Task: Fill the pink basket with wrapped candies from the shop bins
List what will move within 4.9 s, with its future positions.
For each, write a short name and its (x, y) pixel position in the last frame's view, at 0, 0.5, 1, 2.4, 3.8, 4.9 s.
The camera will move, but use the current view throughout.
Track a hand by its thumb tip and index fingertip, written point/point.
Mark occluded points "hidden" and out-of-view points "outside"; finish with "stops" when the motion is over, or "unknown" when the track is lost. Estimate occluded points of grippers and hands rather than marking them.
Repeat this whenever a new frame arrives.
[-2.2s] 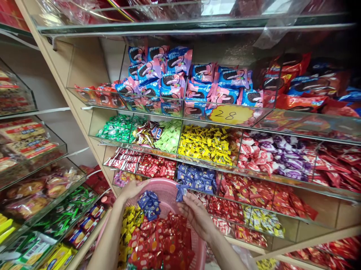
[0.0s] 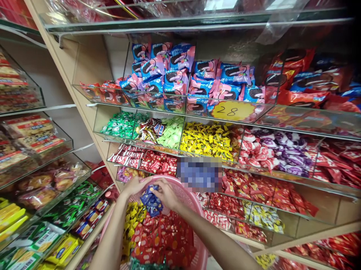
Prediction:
pink plastic basket: (156, 229) (153, 226) (153, 223) (154, 221) (156, 226) (155, 226)
blue wrapped candy: hidden hidden hidden (201, 177) (172, 191) hidden
right hand: (153, 191)/(151, 186) (151, 191)/(148, 185) (158, 192)/(155, 183) (202, 179)/(200, 170) (172, 197)/(173, 181) (167, 196)/(163, 186)

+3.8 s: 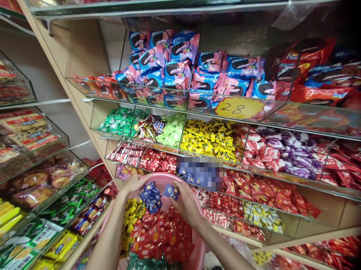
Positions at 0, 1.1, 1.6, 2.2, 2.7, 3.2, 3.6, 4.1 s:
right hand: (171, 197)/(172, 181) (166, 196)/(162, 186) (205, 175)/(202, 174) (202, 174)/(201, 174) (206, 169)/(205, 169) (175, 189)/(174, 192) (164, 194)/(162, 197) (163, 194)/(162, 197)

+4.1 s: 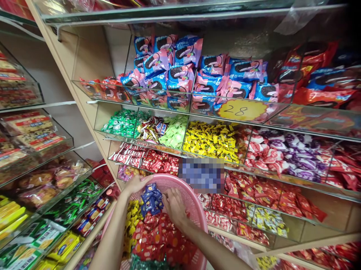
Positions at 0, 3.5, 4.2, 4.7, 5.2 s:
blue wrapped candy: hidden (171, 192) (167, 193) (168, 199) (167, 200)
right hand: (166, 195)/(164, 198) (178, 198)/(175, 199) (172, 196)/(171, 197) (173, 202)/(171, 199) (171, 207)/(169, 205)

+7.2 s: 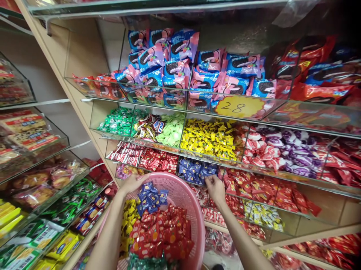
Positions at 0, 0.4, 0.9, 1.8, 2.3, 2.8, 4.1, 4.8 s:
blue wrapped candy: hidden (198, 182) (172, 195) (172, 195) (172, 195) (172, 195) (172, 195) hidden
blue wrapped candy: hidden hidden hidden hidden hidden hidden (210, 182) (172, 191)
right hand: (206, 177)/(208, 183) (195, 181)/(194, 184) (172, 197)/(174, 190) (177, 193)/(168, 188) (215, 182)/(216, 179) (214, 184)/(215, 185) (207, 187)/(206, 182) (176, 194)/(178, 188)

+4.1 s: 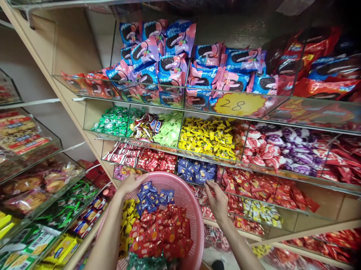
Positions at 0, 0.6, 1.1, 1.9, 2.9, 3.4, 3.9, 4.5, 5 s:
blue wrapped candy: (209, 182) (170, 193) (166, 195) (164, 196) (163, 198) (163, 198) hidden hidden hidden
blue wrapped candy: hidden hidden hidden hidden hidden (192, 172) (171, 193) (167, 196) hidden
right hand: (206, 188)/(205, 182) (175, 195)/(176, 189) (169, 195)/(170, 197) (162, 198)/(166, 199) (192, 173)/(192, 179) (194, 178)/(192, 177) (178, 196)/(177, 201) (170, 198)/(169, 195) (181, 171)/(181, 174)

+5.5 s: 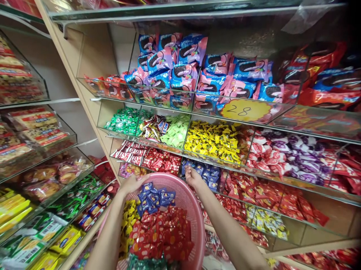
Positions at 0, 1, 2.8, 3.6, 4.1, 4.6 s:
blue wrapped candy: (187, 169) (174, 198) (169, 193) hidden hidden hidden
blue wrapped candy: hidden hidden hidden (194, 173) (195, 174) (169, 188)
right hand: (186, 165)/(190, 166) (179, 199)/(175, 201) (170, 197)/(169, 196) (190, 178)/(195, 172) (192, 176)/(195, 171) (167, 192)/(173, 180)

